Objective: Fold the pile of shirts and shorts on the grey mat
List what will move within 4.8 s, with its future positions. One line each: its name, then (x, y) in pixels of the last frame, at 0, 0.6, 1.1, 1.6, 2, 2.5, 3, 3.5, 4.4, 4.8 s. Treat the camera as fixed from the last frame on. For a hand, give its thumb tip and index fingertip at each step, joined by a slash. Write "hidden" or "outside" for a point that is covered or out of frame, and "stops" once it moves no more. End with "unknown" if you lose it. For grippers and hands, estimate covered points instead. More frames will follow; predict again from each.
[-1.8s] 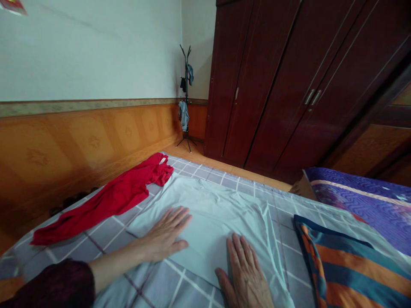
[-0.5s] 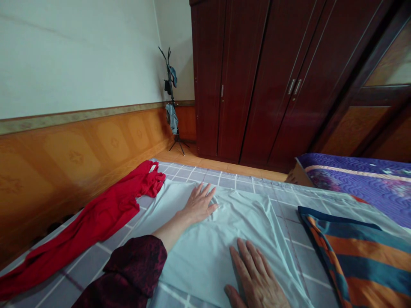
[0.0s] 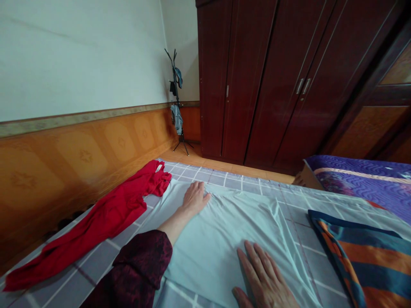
light blue shirt: (220, 240) (217, 242) (218, 243) (214, 237) (215, 237) (214, 239) (215, 239) (213, 240) (215, 237) (209, 234)
left hand: (208, 194)/(205, 188) (215, 198)/(216, 197) (221, 205)/(221, 198) (221, 205)/(222, 197) (221, 206)/(226, 195) (225, 216)/(228, 200) (225, 216)/(228, 201) (223, 215)/(227, 200) (202, 243)/(209, 219) (161, 240)/(172, 215)
right hand: (238, 286)/(238, 253) (241, 289)/(238, 253) (239, 249)/(242, 223) (237, 209)/(243, 197) (239, 215)/(247, 201) (248, 227)/(260, 211) (248, 215)/(256, 203) (254, 282)/(264, 250) (295, 304)/(296, 281) (298, 295)/(312, 288)

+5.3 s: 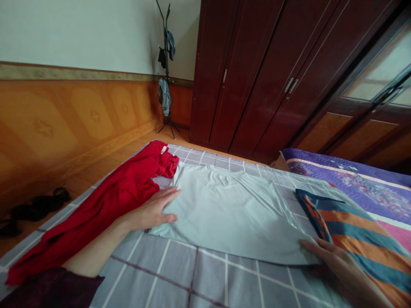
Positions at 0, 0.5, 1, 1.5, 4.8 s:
light blue shirt: (226, 210) (225, 209) (195, 197) (196, 203) (247, 244)
left hand: (171, 219)/(180, 194) (176, 193)/(180, 188) (173, 194)/(173, 187) (163, 211)/(168, 194) (233, 217)/(234, 199)
right hand: (298, 241)/(301, 246) (288, 216)/(288, 216) (164, 227)/(161, 219) (232, 251)/(220, 248) outside/(235, 300)

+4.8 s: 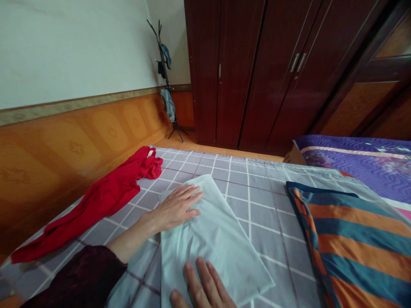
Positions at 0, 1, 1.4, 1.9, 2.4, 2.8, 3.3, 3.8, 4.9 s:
light blue shirt: (207, 240) (209, 229) (213, 240) (209, 236) (208, 239) (212, 236) (206, 237) (206, 237) (200, 241)
left hand: (199, 213)/(204, 195) (253, 263)/(259, 229) (242, 225)/(248, 203) (229, 185)/(228, 171) (207, 209)/(213, 189) (206, 236)/(213, 209) (185, 214)/(189, 195) (184, 264)/(195, 231) (162, 237)/(177, 221)
right hand: (183, 305)/(175, 291) (189, 288)/(189, 274) (186, 298)/(184, 278) (186, 301)/(185, 279) (192, 293)/(186, 273) (199, 290)/(187, 270) (197, 296)/(185, 276) (194, 300)/(185, 274) (196, 298)/(190, 276)

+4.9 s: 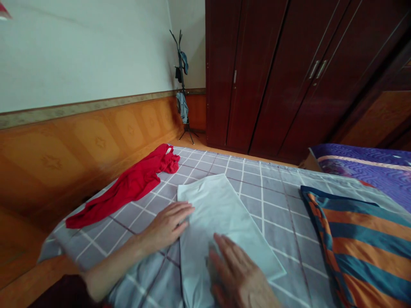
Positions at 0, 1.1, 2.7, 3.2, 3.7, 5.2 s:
light blue shirt: (217, 229) (218, 228) (276, 234) outside outside (395, 263)
left hand: (183, 223)/(195, 211) (176, 202)/(190, 198) (250, 173)/(243, 169) (369, 184)/(355, 182) (340, 213)/(345, 202) outside
right hand: (215, 274)/(210, 256) (193, 282)/(193, 289) (392, 294)/(350, 270) outside outside outside

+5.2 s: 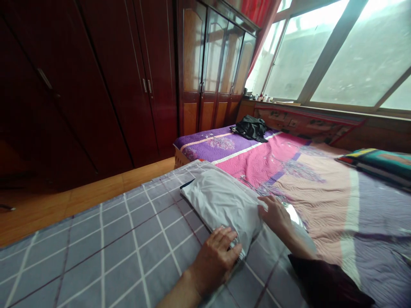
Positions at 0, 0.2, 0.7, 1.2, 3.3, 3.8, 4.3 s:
light blue shirt: (223, 204) (219, 202) (218, 204) (217, 207) (194, 198) stops
left hand: (234, 254)/(243, 247) (237, 260)/(241, 251) (236, 252)/(236, 250) (237, 252)/(238, 247) (212, 225)/(196, 201) (82, 283)/(65, 253) outside
right hand: (258, 205)/(254, 200) (240, 214)/(238, 207) (227, 214)/(225, 201) (196, 193)/(197, 183) unknown

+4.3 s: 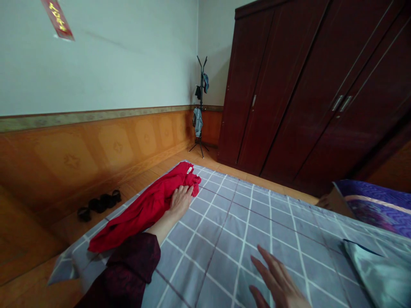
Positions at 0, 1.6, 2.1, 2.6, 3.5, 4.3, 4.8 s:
red shirt: (148, 204) (217, 239) (227, 258) (234, 268) (233, 253) (225, 275) (230, 270)
left hand: (190, 196)/(193, 188) (269, 270)/(266, 264) (204, 205)/(203, 205) (210, 223)/(208, 223) unknown
right hand: (256, 290)/(251, 261) (248, 246)/(240, 231) unknown

